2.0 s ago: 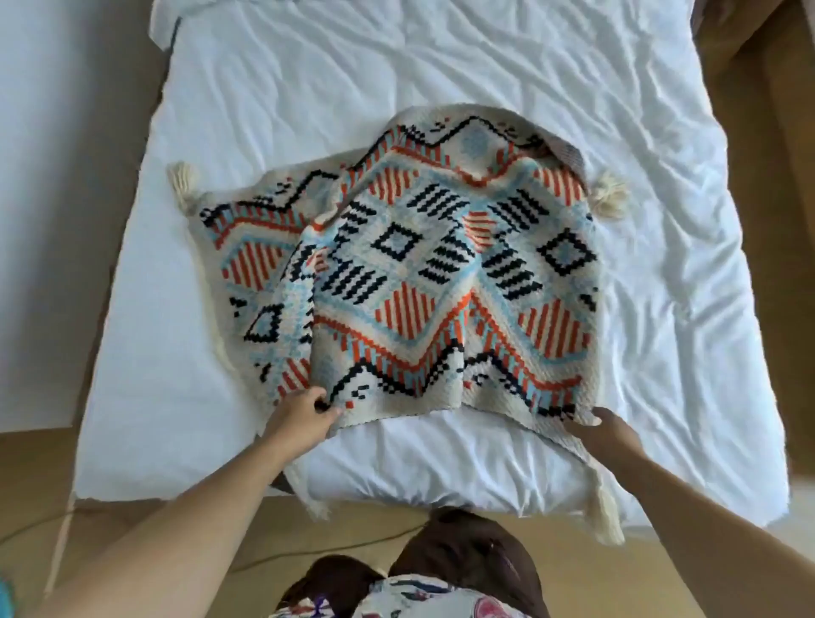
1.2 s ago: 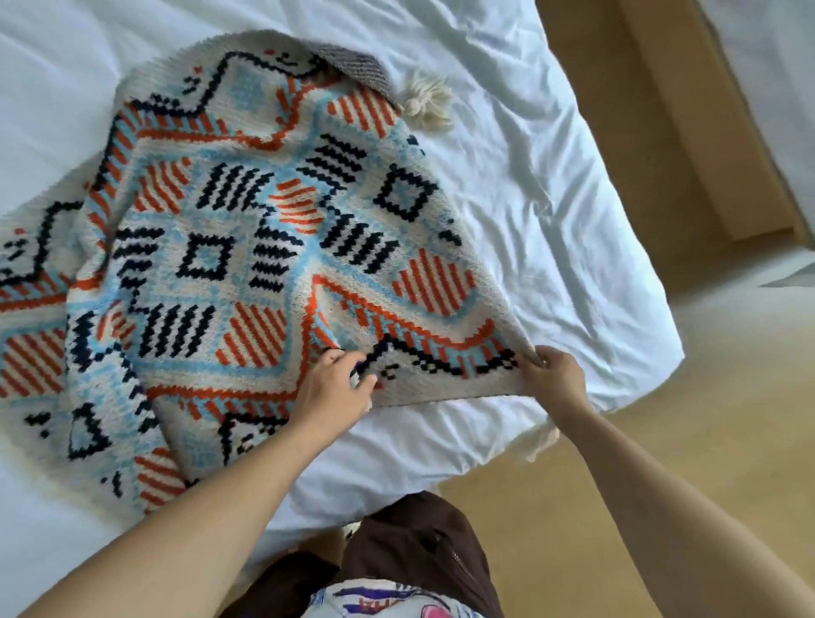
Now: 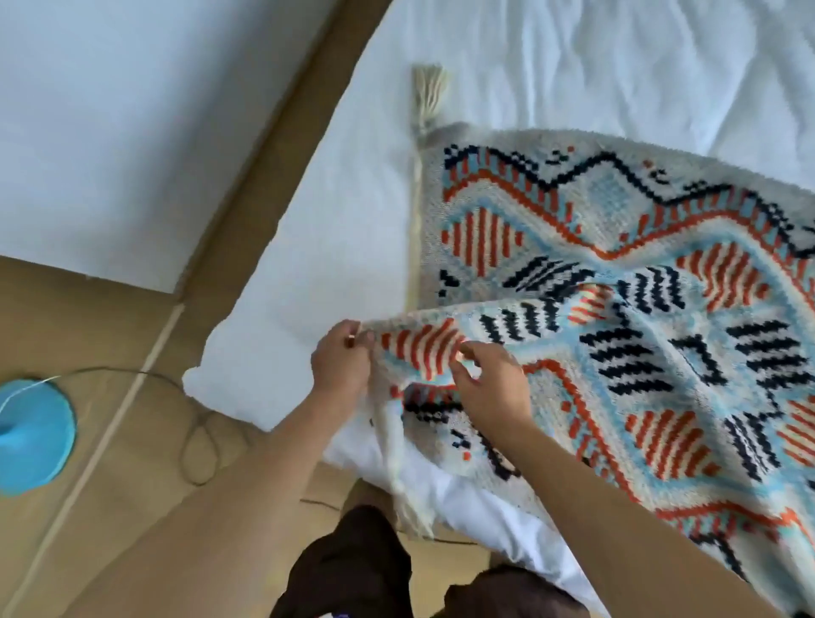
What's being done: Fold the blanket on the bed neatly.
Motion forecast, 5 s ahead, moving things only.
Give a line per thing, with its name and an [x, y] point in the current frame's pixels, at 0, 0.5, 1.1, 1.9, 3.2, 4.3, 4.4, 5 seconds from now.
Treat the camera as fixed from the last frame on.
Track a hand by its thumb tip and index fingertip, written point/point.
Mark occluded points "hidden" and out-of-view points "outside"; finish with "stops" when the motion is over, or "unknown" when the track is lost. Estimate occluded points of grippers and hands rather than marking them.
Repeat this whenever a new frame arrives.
patterned knit blanket with tassels: [624, 350] [508, 291] [516, 211] [580, 309] [811, 320] [805, 339] outside outside
left hand: [369, 327]/[373, 333] [366, 262]/[362, 264] [410, 216]/[399, 208] [320, 341]/[312, 320] outside outside outside outside
right hand: [455, 360]/[457, 349] [432, 179]/[462, 128] [514, 43]/[562, 4] [399, 354]/[421, 324] outside outside outside outside

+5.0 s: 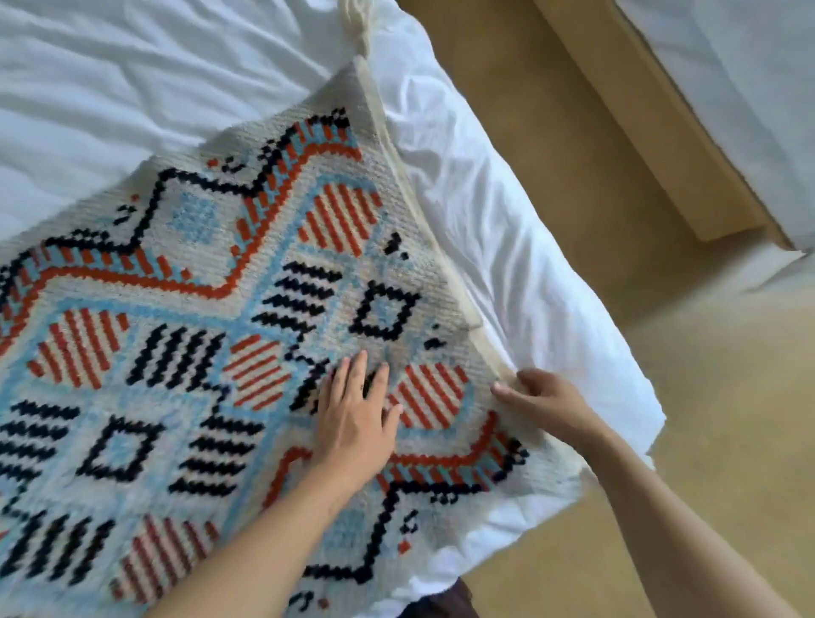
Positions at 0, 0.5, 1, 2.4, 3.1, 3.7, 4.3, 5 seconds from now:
patterned knit blanket with tassels: [229, 376] [161, 456] [103, 509] outside outside [286, 343] [298, 372] [326, 404]
left hand: [400, 395]/[382, 353] [371, 534]/[363, 479] outside outside outside [507, 463]/[494, 423] outside/[216, 595] outside
right hand: [491, 387]/[511, 403] [534, 527]/[568, 485] outside outside outside [364, 136]/[426, 105] [570, 477]/[580, 511] [617, 541]/[620, 546]

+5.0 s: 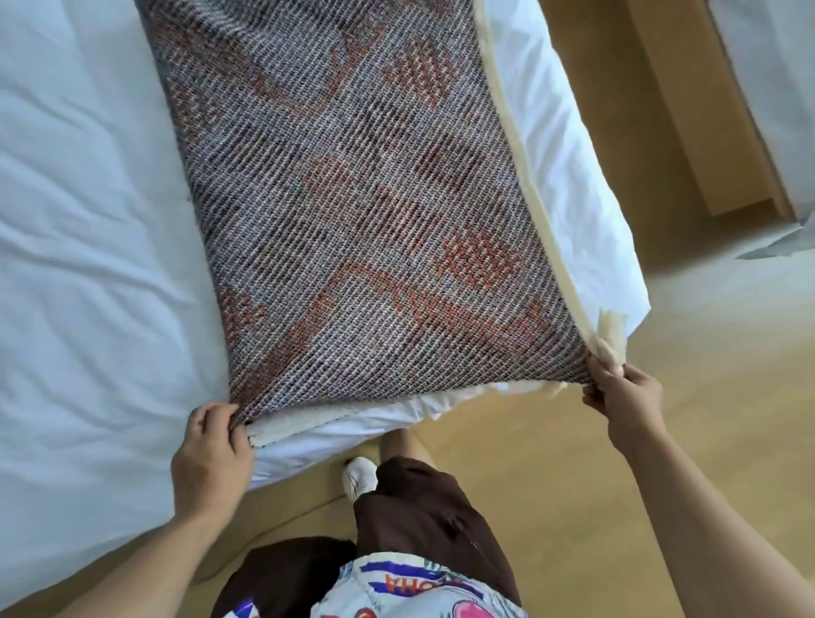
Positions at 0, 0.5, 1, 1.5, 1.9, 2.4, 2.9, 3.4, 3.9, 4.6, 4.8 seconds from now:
patterned knit blanket with tassels: [369, 204] [367, 230] [366, 231] [341, 284] [347, 379] [359, 229] [352, 149] [351, 154] [352, 165] [387, 184] [402, 170]
left hand: [233, 436]/[235, 414] [280, 443]/[244, 414] [221, 449]/[215, 429] [155, 506]/[186, 488] [169, 569]/[147, 579] [61, 158]/[51, 135] [177, 29]/[151, 29] [223, 240]/[213, 249] [202, 268]/[189, 274] [331, 291]/[317, 281] [421, 289]/[421, 266]
right hand: [588, 367]/[590, 370] [524, 350]/[552, 338] [532, 364]/[542, 371] [559, 414]/[572, 436] [599, 512]/[606, 501] [656, 136]/[644, 123] outside/[543, 3] [480, 224]/[519, 227] [509, 235]/[510, 245] [195, 157]/[271, 161] [303, 130]/[331, 122]

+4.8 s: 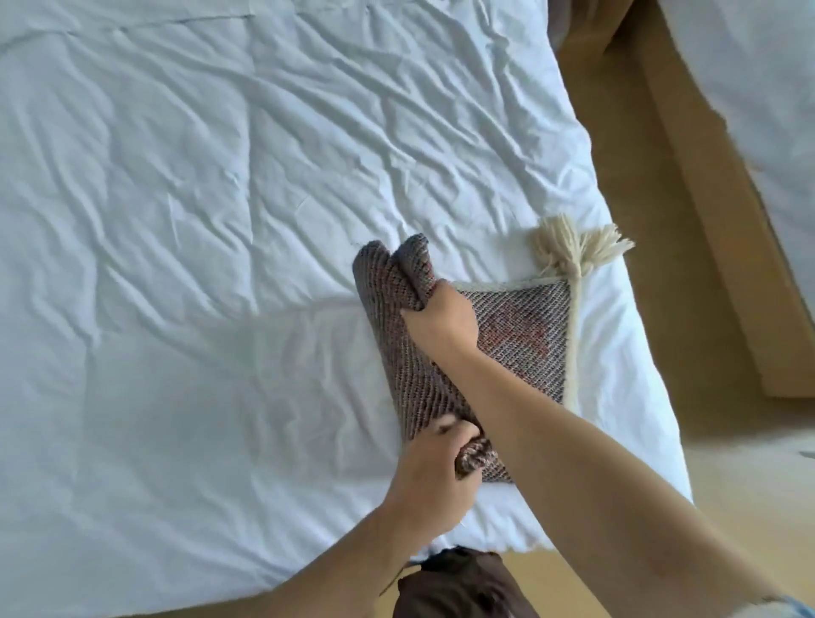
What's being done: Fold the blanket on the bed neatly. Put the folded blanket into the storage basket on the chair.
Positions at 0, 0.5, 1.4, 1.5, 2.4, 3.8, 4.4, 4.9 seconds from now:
patterned knit blanket with tassels: [478, 357] [516, 376] [496, 376] [481, 370] [424, 359] [813, 533] hidden hidden
left hand: [476, 466]/[479, 442] [524, 413]/[520, 393] [476, 306]/[472, 300] [436, 302]/[432, 297] [413, 370]/[393, 333] [664, 420]/[646, 371] outside unknown
right hand: [405, 307]/[427, 302] [596, 400]/[602, 409] [568, 422]/[562, 417] [570, 375]/[564, 375] [441, 362]/[451, 322] outside unknown

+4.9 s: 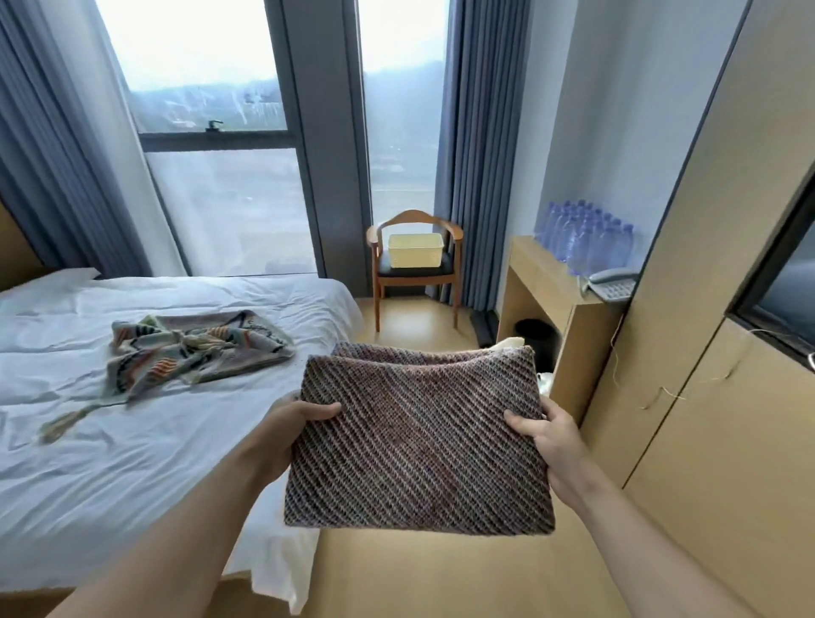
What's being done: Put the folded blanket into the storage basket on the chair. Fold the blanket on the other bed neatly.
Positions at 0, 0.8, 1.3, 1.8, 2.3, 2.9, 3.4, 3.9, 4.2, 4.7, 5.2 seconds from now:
patterned knit blanket with tassels: [420, 442] [436, 266] [435, 222] [424, 207] [433, 212] [416, 227] [414, 231] [415, 251] [414, 244] [413, 214] hidden
left hand: [339, 413]/[344, 403] [402, 253]/[401, 253] [404, 227]/[403, 222] [401, 212]/[401, 205] [412, 221]/[411, 219] [396, 233]/[393, 232] [405, 240]/[400, 234] [412, 260]/[408, 255] [412, 250]/[408, 250] [374, 213]/[369, 217] [299, 233]/[290, 240]
right hand: [504, 414]/[505, 396] [476, 259]/[476, 257] [461, 221]/[463, 220] [447, 206]/[449, 206] [451, 210]/[452, 211] [435, 235]/[436, 237] [425, 239]/[430, 236] [419, 259]/[423, 255] [419, 252]/[423, 252] [389, 218]/[387, 219] [324, 229]/[318, 231]

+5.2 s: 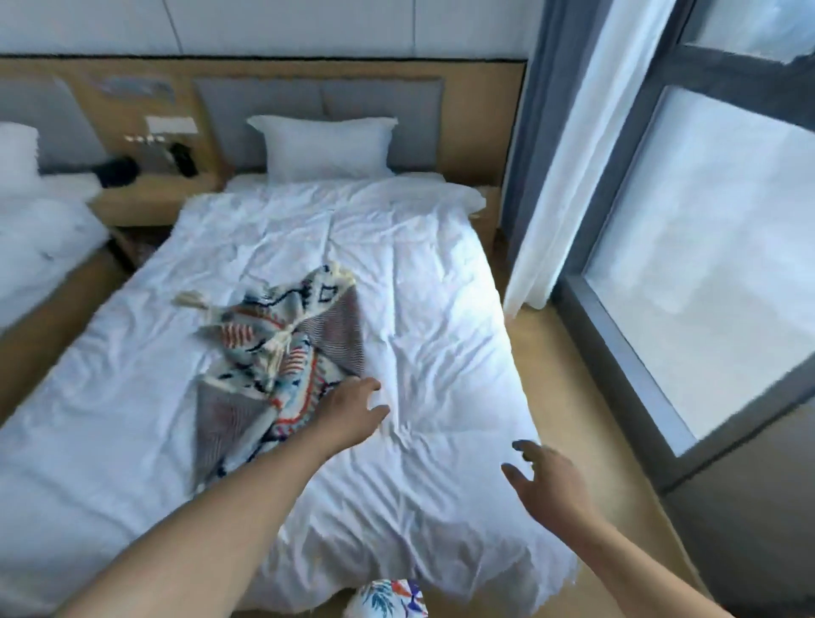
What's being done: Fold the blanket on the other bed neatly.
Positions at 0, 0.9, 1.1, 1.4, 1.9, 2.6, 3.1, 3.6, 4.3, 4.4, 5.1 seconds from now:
patterned knit blanket with tassels: [283, 361] [283, 361] [268, 325] [272, 330] [287, 349] [313, 362] [295, 332] [226, 343] [184, 335] [184, 339] [176, 349]
left hand: [390, 407]/[379, 393] [202, 433]/[192, 439] [231, 418]/[212, 412] [230, 415]/[221, 419] [161, 442]/[145, 445] [242, 392]/[241, 393] [204, 382]/[201, 385] [138, 381]/[136, 386] [99, 404]/[80, 412] [82, 423]/[69, 418] [18, 421]/[27, 415]
right hand: [504, 465]/[511, 446] [336, 371]/[343, 359] [341, 373]/[349, 359] [366, 359]/[360, 359] [400, 424]/[409, 431] [459, 434]/[458, 459] [246, 327]/[257, 327] [236, 302]/[234, 305] [85, 412]/[112, 407] [88, 420]/[112, 404] outside

